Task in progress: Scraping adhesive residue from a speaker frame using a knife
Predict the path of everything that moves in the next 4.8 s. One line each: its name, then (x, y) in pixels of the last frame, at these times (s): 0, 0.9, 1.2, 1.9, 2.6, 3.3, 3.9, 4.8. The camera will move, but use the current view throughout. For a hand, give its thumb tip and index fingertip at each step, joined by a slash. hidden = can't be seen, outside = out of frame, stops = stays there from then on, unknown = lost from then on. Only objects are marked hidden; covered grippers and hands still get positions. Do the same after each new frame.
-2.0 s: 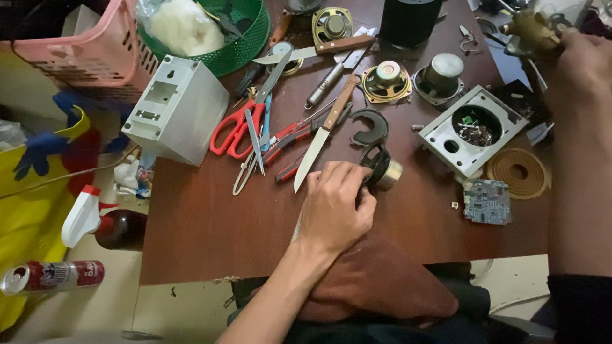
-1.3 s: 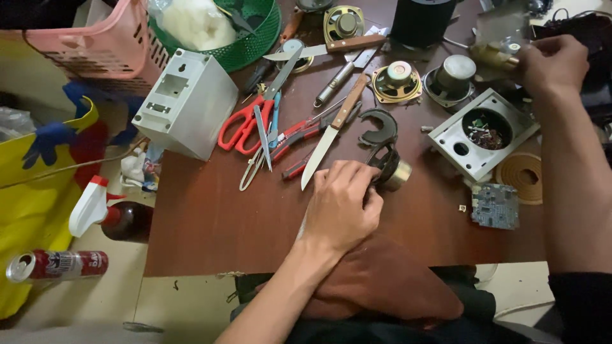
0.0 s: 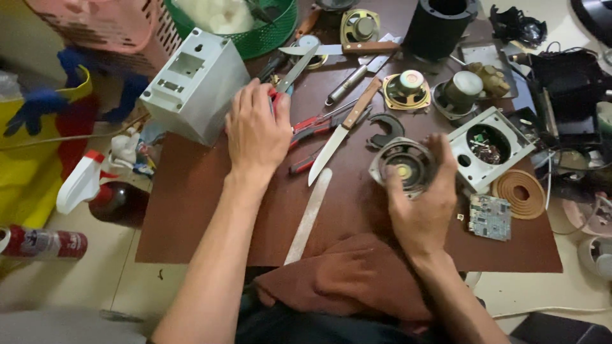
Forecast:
black round speaker frame: (404, 167) (409, 168) (402, 168) (390, 180) (387, 183) (385, 185) (387, 183) (386, 180)
left hand: (287, 96)/(272, 90) (258, 86)/(265, 88) (271, 73)/(272, 65) (361, 194)/(360, 187) (352, 196)/(347, 200) (360, 198)/(352, 197) stops
right hand: (392, 167)/(444, 136) (384, 175)/(438, 138) (374, 185)/(424, 143) (372, 201)/(402, 138) (360, 198)/(401, 146) (360, 200)/(402, 137) (364, 201)/(402, 151) (365, 196)/(408, 147)

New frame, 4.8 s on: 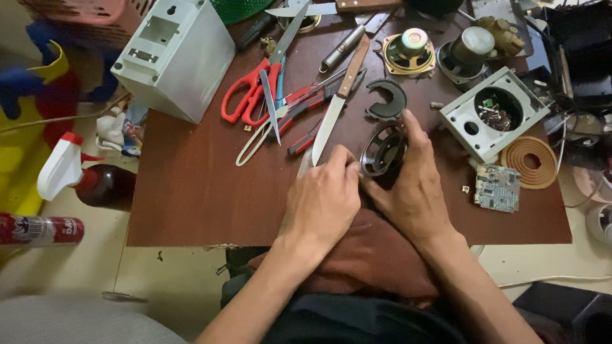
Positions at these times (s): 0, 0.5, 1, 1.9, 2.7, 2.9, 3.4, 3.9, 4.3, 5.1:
left hand: (356, 169)/(347, 169) (359, 165)/(346, 168) (358, 166)/(347, 166) (359, 160)/(348, 161) (359, 152)/(347, 157) (349, 161)/(345, 166) (358, 161)/(356, 164) (357, 159)/(348, 163) (357, 163)/(344, 168) (355, 159)/(340, 172)
right hand: (362, 171)/(408, 115) (363, 172)/(403, 115) (365, 172)/(403, 116) (364, 172)/(399, 117) (359, 175)/(399, 115) (358, 176)/(398, 126) (361, 177)/(394, 125) stops

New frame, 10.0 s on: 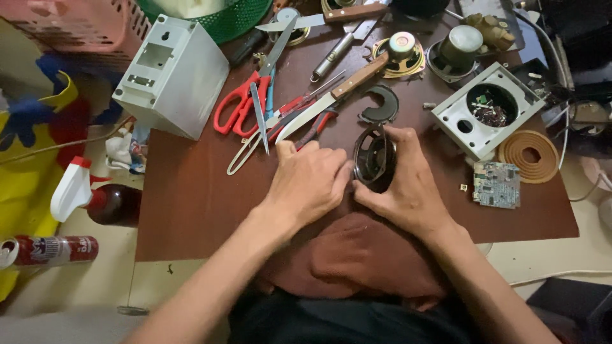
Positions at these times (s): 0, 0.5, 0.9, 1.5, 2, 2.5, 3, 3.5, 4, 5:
black round speaker frame: (375, 160) (372, 158) (375, 158) (375, 158) (375, 156) (375, 156) (380, 145) (375, 143) stops
knife with light wooden handle: (332, 96) (332, 96) (338, 91) (326, 112) (310, 161) (302, 159) (272, 149) (272, 140) (276, 141) (274, 146)
left hand: (350, 165)/(337, 174) (273, 137)/(276, 130) (342, 108)/(328, 95) (304, 109)/(329, 103) (294, 123)/(321, 116) (312, 122)/(324, 125) (326, 157)/(331, 154) (342, 149)/(336, 152) (345, 154)/(345, 158) (344, 159)/(341, 168)
right hand: (358, 183)/(382, 131) (356, 183)/(381, 130) (354, 186)/(384, 127) (356, 185)/(382, 129) (358, 184)/(380, 126) (358, 183)/(384, 124) (361, 173)/(384, 119) (360, 171)/(376, 108) (359, 172)/(377, 112) (357, 172)/(380, 113)

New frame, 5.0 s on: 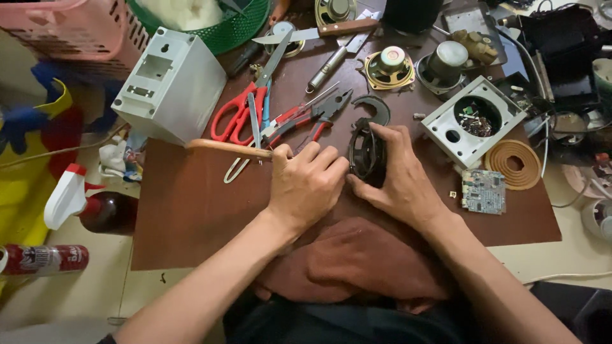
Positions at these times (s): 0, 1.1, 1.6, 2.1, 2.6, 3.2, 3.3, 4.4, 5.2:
knife with light wooden handle: (270, 155) (269, 150) (268, 154) (271, 156) (272, 157) (269, 156) (271, 158) (274, 182) (293, 106)
left hand: (338, 168)/(335, 176) (339, 171)/(335, 171) (339, 162)/(333, 165) (341, 167)/(337, 168) (339, 168)/(337, 167) (335, 167)/(337, 168) (337, 167)/(339, 169) (315, 155)/(324, 153) (327, 135)/(330, 147)

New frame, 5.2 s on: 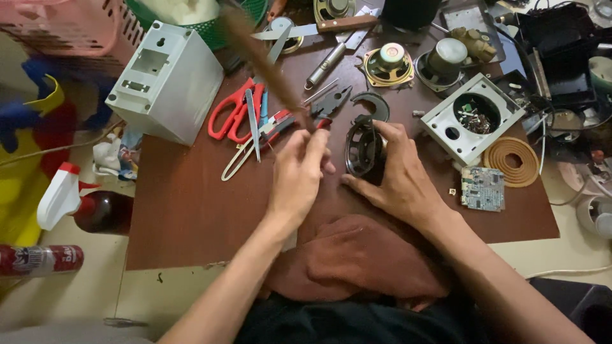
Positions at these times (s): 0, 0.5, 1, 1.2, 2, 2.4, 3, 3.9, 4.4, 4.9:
knife with light wooden handle: (292, 103) (287, 116) (299, 120) (304, 123) (305, 143) (305, 144) (301, 152) (297, 144) (302, 153) (300, 149)
left hand: (326, 133)/(329, 144) (333, 144)/(331, 145) (341, 150)/(342, 147) (344, 151)/(344, 150) (345, 157)/(344, 155) (345, 155)/(345, 157) (343, 155)/(345, 153) (347, 157)/(347, 158) (345, 161)/(344, 161) (344, 159)/(341, 161)

